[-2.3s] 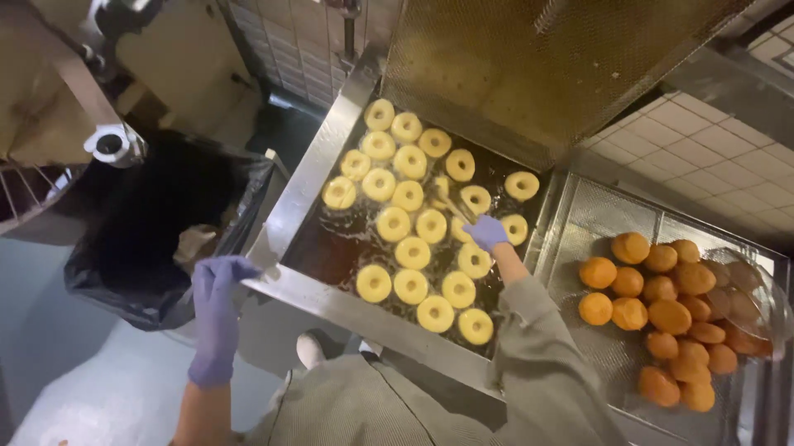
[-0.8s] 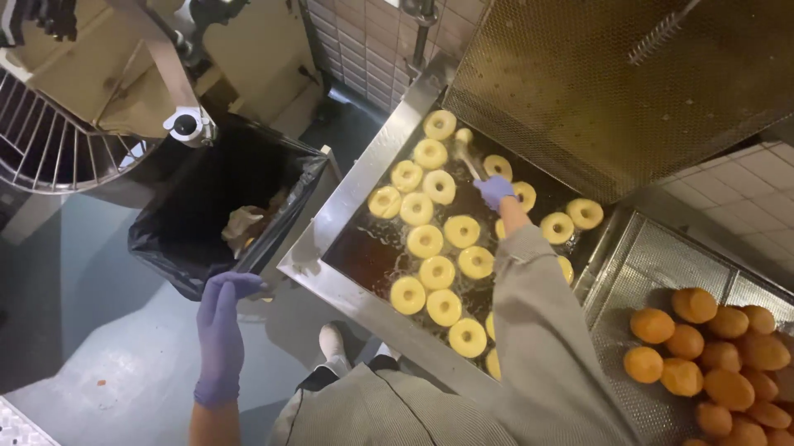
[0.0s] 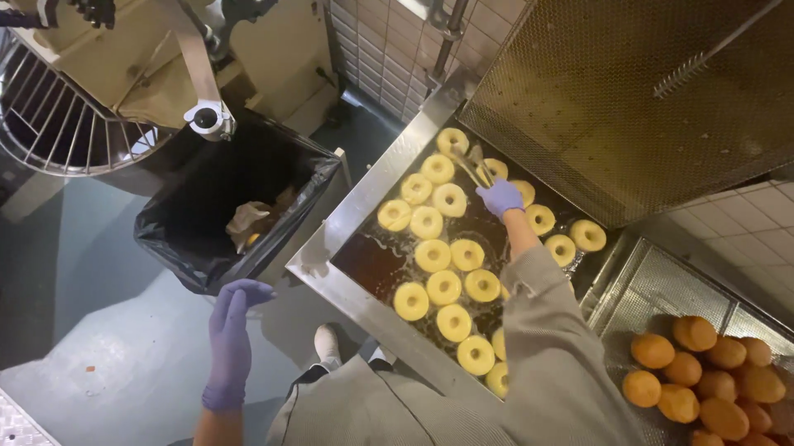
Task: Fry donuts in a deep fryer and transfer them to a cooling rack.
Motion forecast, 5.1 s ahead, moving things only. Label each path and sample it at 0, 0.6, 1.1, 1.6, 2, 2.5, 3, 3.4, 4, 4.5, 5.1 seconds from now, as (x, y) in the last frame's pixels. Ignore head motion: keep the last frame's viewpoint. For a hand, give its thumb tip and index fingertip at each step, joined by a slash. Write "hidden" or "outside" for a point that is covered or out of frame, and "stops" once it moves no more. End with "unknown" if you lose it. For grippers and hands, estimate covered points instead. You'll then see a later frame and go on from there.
metal tongs: (475, 170) (473, 207) (432, 224) (454, 266) (404, 292) (436, 276) (422, 307) (453, 326) (476, 357) (497, 377) (487, 403)
pale ring donut: (502, 184) (512, 198) stops
pale ring donut: (416, 188) (416, 188) (415, 203) (429, 234) (475, 226) stops
left hand: (240, 294)/(259, 289) (252, 291)/(271, 287) (240, 291)/(261, 286) (237, 283)/(258, 284) (240, 277)/(261, 276) (221, 281)/(244, 278) (238, 277)/(258, 273) (276, 276)/(298, 275) (304, 271)/(323, 276) (319, 267)/(338, 274) (334, 272)/(352, 279)
right hand: (474, 189)/(485, 192) (470, 224)/(484, 219) (434, 248)/(446, 243) (453, 291)/(467, 289) (396, 310)/(402, 287) (428, 288)/(451, 279) (421, 328)/(441, 320) (442, 347)/(465, 342) (465, 378)/(494, 373) (484, 394)/(502, 399) (477, 430)/(496, 436)

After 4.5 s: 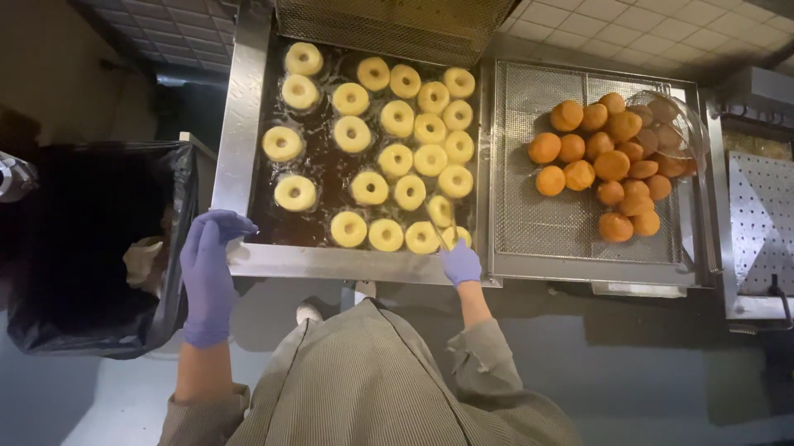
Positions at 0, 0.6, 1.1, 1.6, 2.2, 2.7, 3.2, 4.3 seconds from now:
metal tongs: (445, 230) (452, 254) (433, 245) (420, 223) (326, 222) (327, 195) (337, 200) (335, 196)
wide perforated fryer lid: (385, 22) (385, 22) (385, 22) (385, 22) (385, 22) (385, 22) (385, 22) outside
pale ring donut: (457, 238) (446, 238) (424, 208) stops
left hand: (210, 222)/(234, 218) (226, 216)/(249, 212) (222, 220)/(245, 216) (176, 250)/(199, 241) (145, 283)/(172, 272) (124, 298)/(148, 285) (153, 284)/(173, 278) outside
right hand: (443, 248)/(459, 243) (455, 277)/(472, 272) (447, 273)/(452, 252) (437, 246)/(441, 237) (360, 241)/(353, 221) (349, 225)/(355, 199) (358, 213)/(362, 192) (340, 237)/(353, 212)

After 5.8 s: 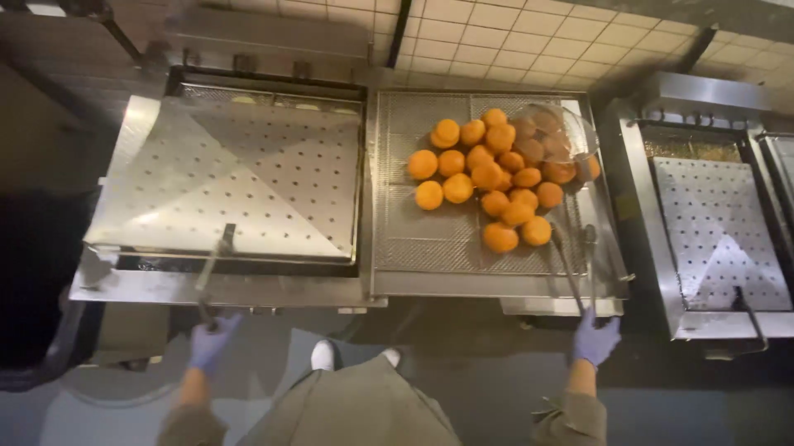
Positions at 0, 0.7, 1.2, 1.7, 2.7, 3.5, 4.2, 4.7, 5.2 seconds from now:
metal tongs: (574, 270) (611, 247) stops
long-handled wire skimmer: (564, 167) (564, 167) (564, 167) (564, 167) (564, 167) (564, 167) (564, 167) (564, 167) (554, 125)
wide perforated fryer lid: (236, 176) (276, 200) stops
narrow perforated fryer lid: (716, 233) (716, 233) (716, 233) (716, 233) (716, 233) outside outside outside outside
left hand: (234, 319)/(230, 333) (276, 361)/(270, 354) (450, 358)/(445, 356) (762, 289)/(762, 269) (713, 248)/(709, 244) (583, 297)/(571, 283) (570, 289)/(551, 283) (562, 284)/(543, 279) (564, 313)/(544, 302)

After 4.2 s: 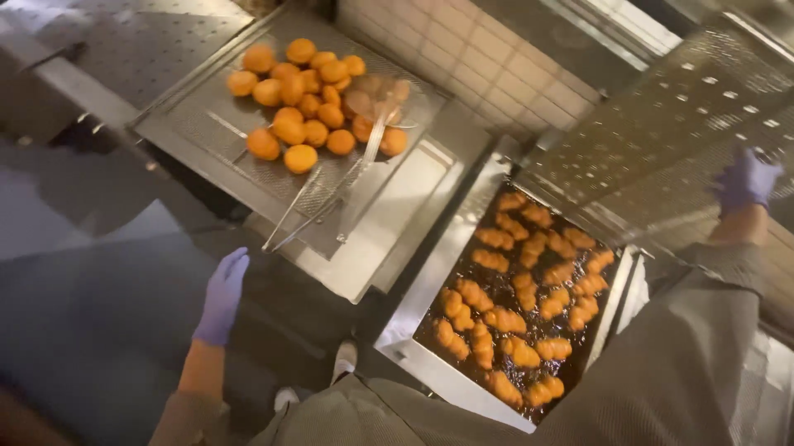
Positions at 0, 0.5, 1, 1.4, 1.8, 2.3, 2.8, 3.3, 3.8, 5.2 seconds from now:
long-handled wire skimmer: (375, 136) (375, 136) (374, 147) (419, 151) (576, 420) outside (510, 420) (513, 434) (470, 407) outside
narrow perforated fryer lid: (670, 136) (597, 231) stops
bunch of golden twisted donuts: (496, 347) (496, 347) (496, 347) (496, 347) (496, 347) (496, 347) (496, 347) (447, 367) (454, 368) outside
left hand: (243, 260)/(245, 250) (260, 265)/(260, 256) (219, 273)/(226, 260) (186, 284)/(201, 269) (202, 271)/(203, 255) (264, 314)/(265, 302) (316, 344)/(319, 329) (264, 353)/(270, 333) (270, 352)/(277, 330) (295, 352)/(305, 333)
right hand: (742, 145)/(745, 149) (634, 144)/(645, 135) (337, 218)/(345, 223) (389, 255)/(387, 258) outside outside outside outside outside outside

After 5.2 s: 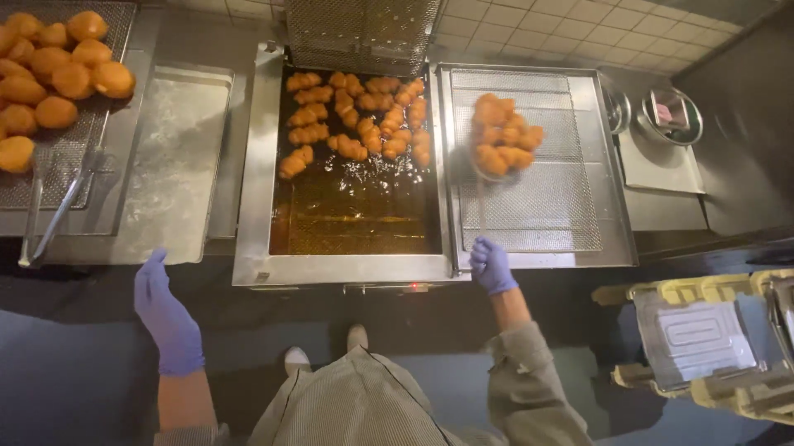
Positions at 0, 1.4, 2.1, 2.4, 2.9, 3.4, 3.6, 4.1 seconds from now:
long-handled wire skimmer: (491, 167) (360, 182) (409, 160) (423, 150) (479, 144) (529, 132) (529, 128) (508, 101)
bunch of golden twisted donuts: (502, 134) (619, 177) stops
bunch of golden twisted donuts: (391, 134) (391, 134) (408, 132) (423, 125) (495, 119) (565, 146) (567, 146) (568, 125)
left hand: (158, 267)/(163, 251) (210, 250)/(219, 233) (176, 294)/(181, 278) (170, 291)/(176, 274) (177, 289)/(183, 272) (176, 286)/(181, 269) (173, 288)/(179, 270) (164, 287)/(172, 269)
right hand: (481, 236)/(480, 241) (426, 259)/(429, 265) (432, 217)/(432, 219) (435, 224)/(435, 227) (479, 213)/(483, 220) (523, 197)/(529, 208) (516, 192)/(522, 202) (511, 186)/(514, 194)

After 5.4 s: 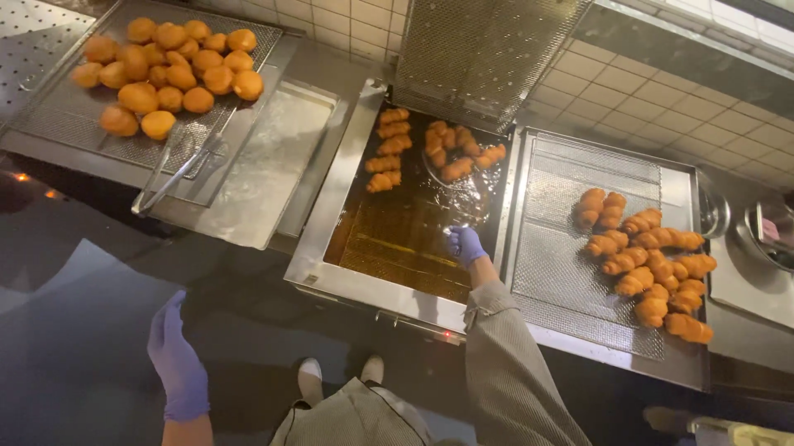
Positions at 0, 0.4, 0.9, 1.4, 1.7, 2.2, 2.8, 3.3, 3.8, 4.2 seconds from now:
long-handled wire skimmer: (454, 176) (470, 175) (511, 239) (550, 225) (560, 211) (539, 202) (421, 212) (422, 191) (416, 161) (437, 188)
bunch of golden twisted donuts: (459, 151) (474, 154) (522, 212) (573, 227) (585, 234) (588, 223) stops
bunch of golden twisted donuts: (388, 150) (388, 150) (388, 150) (388, 150) (388, 150) (388, 150) (388, 150) (415, 155) (419, 135) (439, 167)
left hand: (171, 309)/(180, 292) (165, 308)/(176, 292) (175, 281)/(190, 265) (167, 289)/(183, 273) (175, 291)/(191, 274) (198, 285)/(212, 270) (194, 285)/(209, 269) (166, 309)/(180, 290) (173, 321)/(182, 304) (180, 279)/(196, 264)
right hand: (451, 227)/(451, 228) (459, 237)/(458, 241) (486, 314)/(487, 319) (528, 284)/(535, 296) (536, 270)/(541, 286) (535, 275)/(537, 285) (437, 280)/(436, 285) (423, 244)/(424, 249) (424, 224)/(426, 229) (433, 273)/(430, 280)

